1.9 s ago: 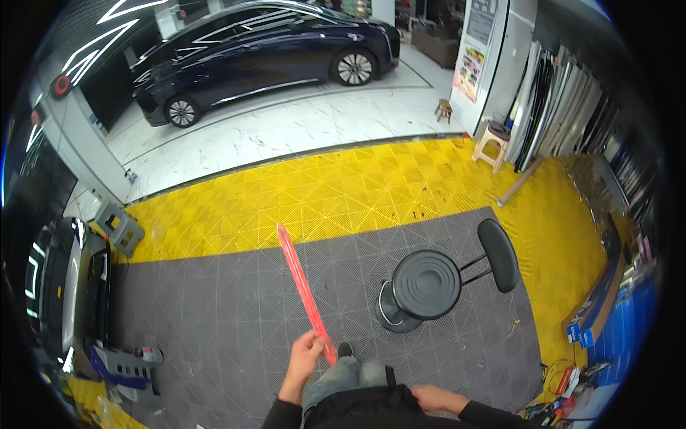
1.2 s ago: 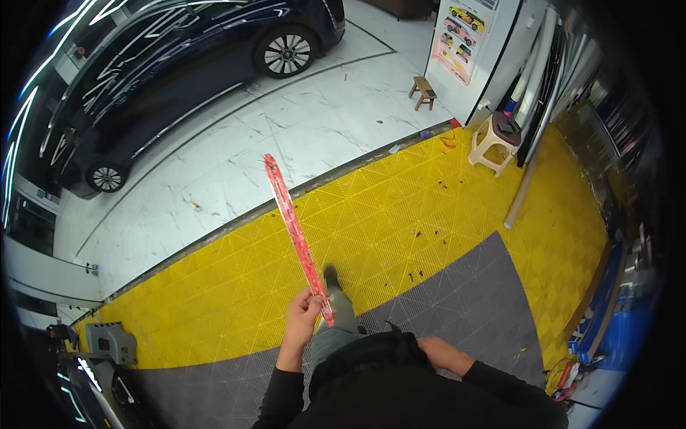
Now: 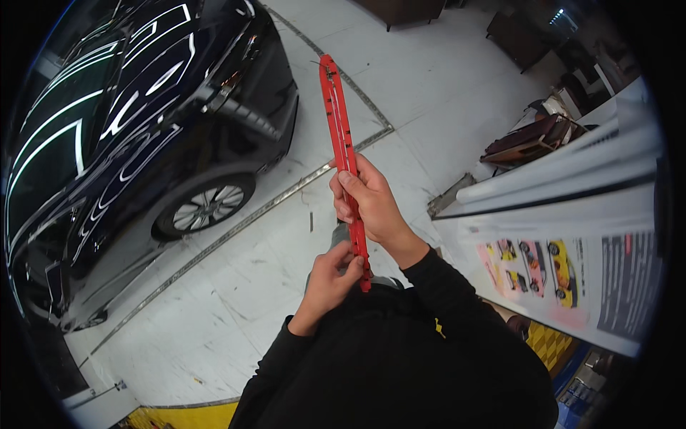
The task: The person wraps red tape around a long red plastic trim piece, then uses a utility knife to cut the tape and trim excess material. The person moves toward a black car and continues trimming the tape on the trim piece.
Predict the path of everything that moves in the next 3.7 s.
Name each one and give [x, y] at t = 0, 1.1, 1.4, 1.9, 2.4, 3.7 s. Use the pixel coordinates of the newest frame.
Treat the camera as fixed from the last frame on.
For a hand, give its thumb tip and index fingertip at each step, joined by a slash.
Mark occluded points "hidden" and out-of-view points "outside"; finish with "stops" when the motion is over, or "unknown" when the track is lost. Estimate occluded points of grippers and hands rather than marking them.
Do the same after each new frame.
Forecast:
long chrome trim piece with red tape: [345, 166] outside outside outside outside outside
left hand: [360, 255]/[364, 256] outside outside outside outside outside
right hand: [342, 168]/[330, 161] outside outside outside outside outside

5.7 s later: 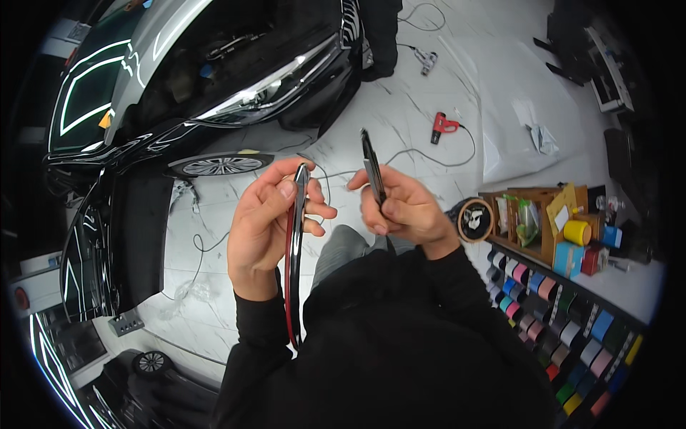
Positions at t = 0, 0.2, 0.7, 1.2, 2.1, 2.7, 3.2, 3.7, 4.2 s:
long chrome trim piece with red tape: [294, 255] [309, 230] [299, 187] [332, 167] [352, 157] [362, 163] [365, 170] stops
metal utility knife: [374, 174] [383, 139] [365, 115] [376, 112] [405, 113] [392, 131] stops
left hand: [286, 182]/[306, 171] [290, 160]/[311, 155] [274, 101]/[303, 111] [314, 98]/[335, 108] [333, 90]/[360, 97] [337, 101]/[357, 95] [331, 110]/[361, 99] [333, 113]/[362, 98] [335, 114]/[366, 109]
right hand: [389, 206]/[357, 198] [396, 156]/[371, 174] [383, 130]/[368, 157] [397, 117]/[391, 157] [419, 117]/[387, 126] [403, 134]/[393, 120] [406, 136]/[399, 118] [406, 133]/[401, 113] [409, 130]/[400, 114]

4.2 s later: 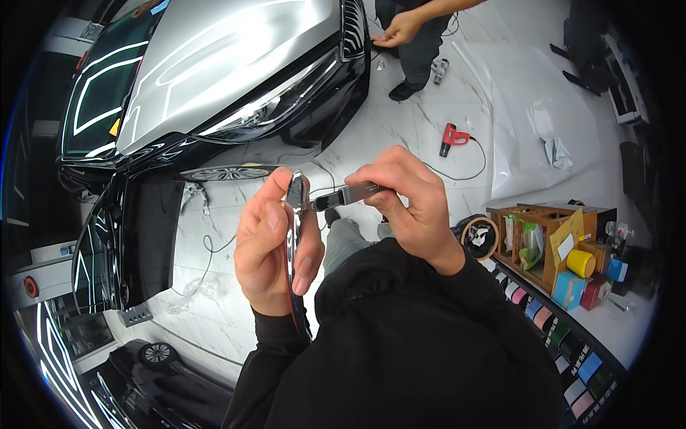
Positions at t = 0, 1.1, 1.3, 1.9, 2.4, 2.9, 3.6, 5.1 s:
long chrome trim piece with red tape: [293, 256] [306, 259] [319, 231] [309, 258] [333, 228] [372, 211] [258, 253] [252, 250]
metal utility knife: [345, 196] [392, 140] [371, 143] [361, 154] [397, 155] [432, 189] [337, 221] [337, 213]
left hand: [261, 203]/[302, 185] [297, 210]/[313, 186] [321, 210]/[321, 189] [328, 209]/[334, 186] [352, 188]/[357, 171] [399, 191]/[407, 180] [273, 196]/[307, 186] [262, 207]/[294, 192]
right hand: [361, 194]/[353, 176] [345, 195]/[341, 181] [337, 193]/[334, 191] [344, 192]/[349, 192] [386, 165]/[373, 176] [425, 194]/[412, 197] [341, 228]/[344, 214] [341, 215]/[348, 201]

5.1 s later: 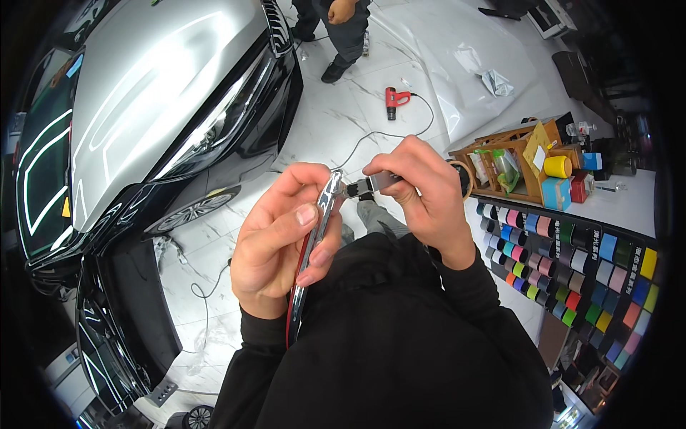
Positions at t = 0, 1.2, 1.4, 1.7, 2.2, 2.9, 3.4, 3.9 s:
long chrome trim piece with red tape: [307, 257] [303, 265] [301, 267] [305, 272] [308, 274] [310, 301] [301, 300] [294, 299]
metal utility knife: [370, 184] [360, 189] [362, 188] [362, 191] [353, 171] [336, 210] [442, 81] [352, 234]
left hand: [301, 203]/[329, 175] [293, 224]/[325, 185] [290, 225]/[319, 184] [295, 229]/[324, 189] [320, 233]/[315, 196] [339, 267]/[314, 248] [319, 260]/[311, 249] [293, 261]/[301, 250]
right hand: [375, 185]/[376, 169] [368, 189]/[370, 172] [370, 190]/[372, 173] [369, 193]/[370, 176] [336, 211]/[346, 203] [335, 250]/[345, 239] [419, 107]/[414, 119] [353, 235]/[355, 224]

